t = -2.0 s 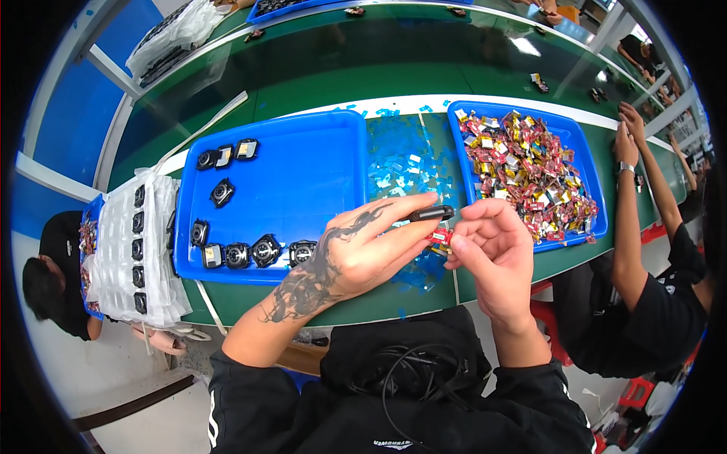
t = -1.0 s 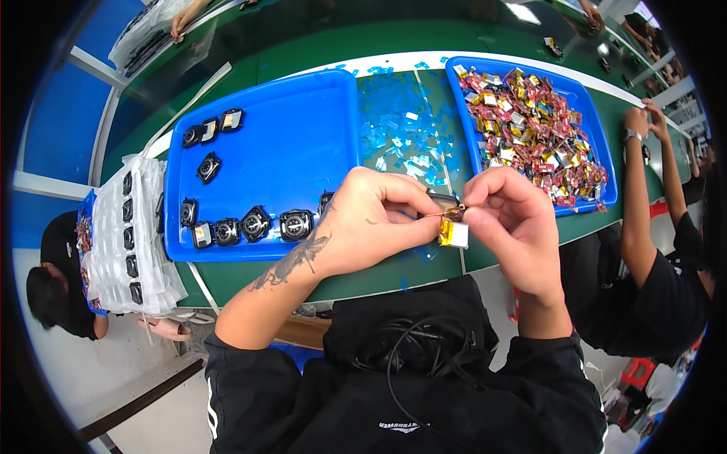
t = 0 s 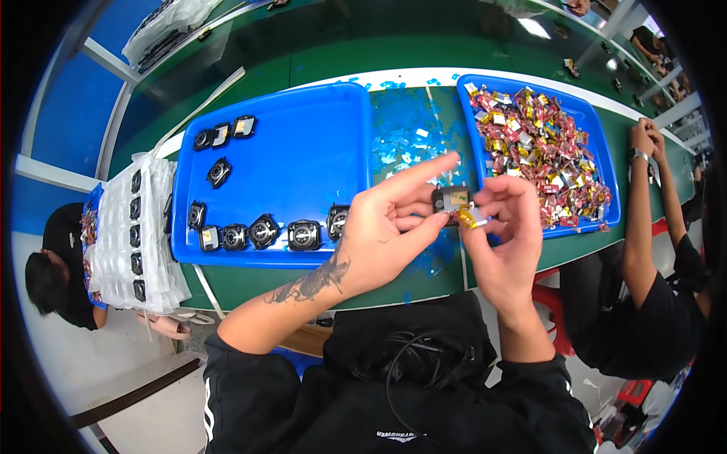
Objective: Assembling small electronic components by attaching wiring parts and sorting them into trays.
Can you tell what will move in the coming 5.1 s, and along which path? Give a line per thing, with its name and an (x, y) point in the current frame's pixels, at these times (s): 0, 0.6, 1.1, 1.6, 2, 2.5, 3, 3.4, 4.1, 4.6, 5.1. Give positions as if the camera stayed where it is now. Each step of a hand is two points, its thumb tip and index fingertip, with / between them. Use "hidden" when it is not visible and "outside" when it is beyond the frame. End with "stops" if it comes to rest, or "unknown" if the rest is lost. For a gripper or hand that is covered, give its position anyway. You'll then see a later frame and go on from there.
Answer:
black watch case: (451, 201) (461, 234) (472, 250) (501, 219) (412, 52) (452, 31) stops
red circuit board with battery: (465, 215) (453, 251) (468, 267) (484, 234) (401, 49) (446, 26) stops
black watch case: (303, 235) (303, 235) (303, 235) (303, 235) (305, 237) (405, 152) (424, 208) (393, 167) (385, 169) (404, 169) (368, 154)
red circuit board with battery: hidden hidden hidden hidden hidden hidden hidden hidden (537, 138) (436, 215) (401, 178)
left hand: (443, 220)/(453, 169) (425, 230)/(452, 214) (433, 256)/(454, 248) (442, 246)/(465, 197) (316, 248)/(313, 215) (385, 179)/(398, 172) (424, 207)/(429, 165) (400, 166)/(396, 157) (395, 162)/(411, 144) (441, 211)/(437, 201) (398, 155)/(410, 157)
right hand: (462, 222)/(483, 188) (476, 232)/(484, 221) (482, 261)/(488, 261) (496, 205)/(496, 192) (415, 56)/(421, 54) (421, 131)/(408, 151) (433, 194)/(437, 187) (517, 156)/(520, 145) (534, 138)/(535, 137) (449, 188)/(455, 179) (466, 170)/(460, 155)

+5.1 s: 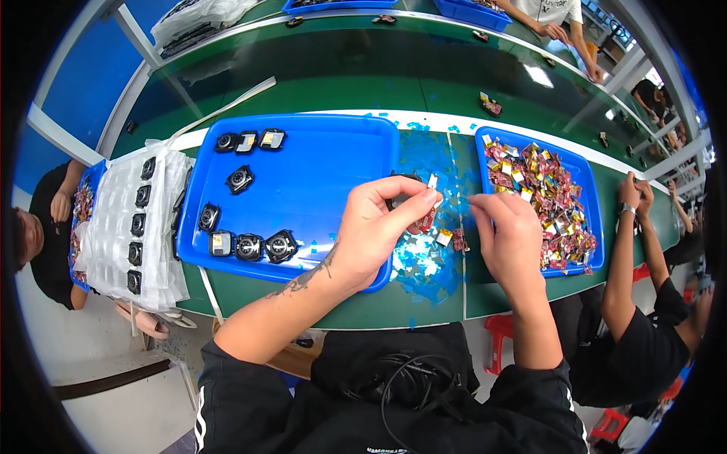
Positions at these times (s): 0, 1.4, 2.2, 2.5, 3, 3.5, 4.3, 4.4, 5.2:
black watch case: (404, 191) (436, 208) (464, 211) (463, 215) (465, 216) (463, 223) (458, 249) (460, 247) (463, 237)
red circuit board with battery: (427, 216) (441, 231) (457, 237) (455, 240) (460, 253) (465, 255) (468, 274) (469, 272) (462, 255)
left hand: (429, 195)/(436, 198) (436, 215)/(445, 196) (449, 235)/(461, 198) (446, 236)/(459, 201) (444, 231)/(455, 198) (441, 250)/(467, 232) (448, 270)/(463, 258) (447, 271)/(463, 260) (452, 260)/(469, 230)
right hand: (477, 214)/(475, 200) (451, 237)/(452, 225) (463, 230)/(468, 222) (462, 231)/(469, 229) (466, 223)/(488, 207) (476, 255)/(478, 237) (483, 267)/(475, 258) (477, 269)/(472, 262) (471, 254)/(494, 239)

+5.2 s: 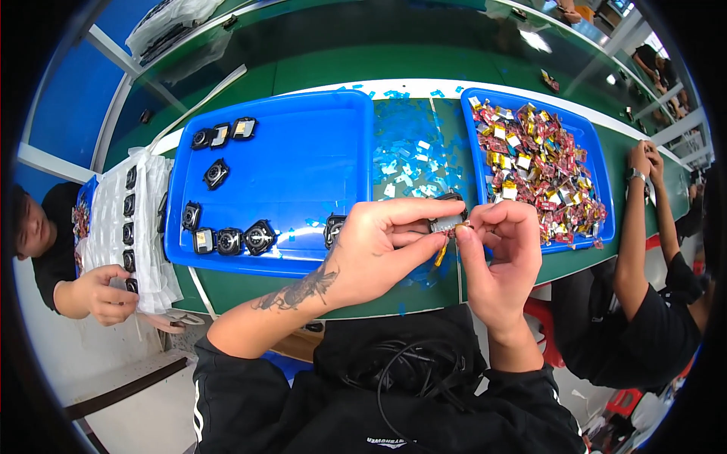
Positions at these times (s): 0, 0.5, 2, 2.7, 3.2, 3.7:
black watch case: (448, 215) (432, 208) (477, 45) stops
red circuit board with battery: (448, 236) (433, 230) (468, 40) stops
black watch case: (260, 236) (260, 236) (408, 219) (388, 178) (413, 190) (412, 203)
red circuit board with battery: hidden hidden hidden (527, 139) (453, 227) (446, 238)
left hand: (437, 241)/(456, 206) (438, 228)/(432, 159) (417, 218)/(423, 196) (395, 188)/(403, 156) (442, 247)/(442, 226) (432, 244)/(435, 231)
right hand: (460, 233)/(485, 215) (448, 227)/(469, 189) (452, 208)/(451, 186) (532, 142)/(526, 137) (461, 220)/(459, 213) (448, 196)/(445, 193)

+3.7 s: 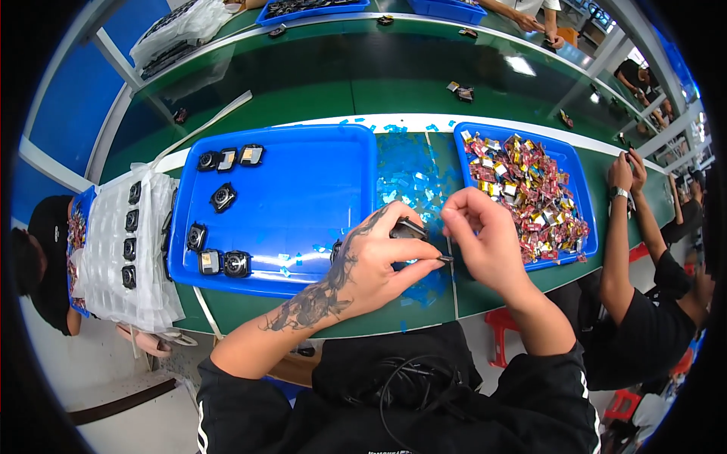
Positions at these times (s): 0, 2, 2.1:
black watch case: (409, 230) (421, 206) (417, 204)
red circuit board with battery: (443, 260) (434, 238) (432, 237)
left hand: (431, 265)/(433, 253) (417, 234)/(411, 180) (415, 230)/(405, 171)
right hand: (443, 223)/(440, 220) (438, 223)/(453, 211) (446, 223)/(456, 209)

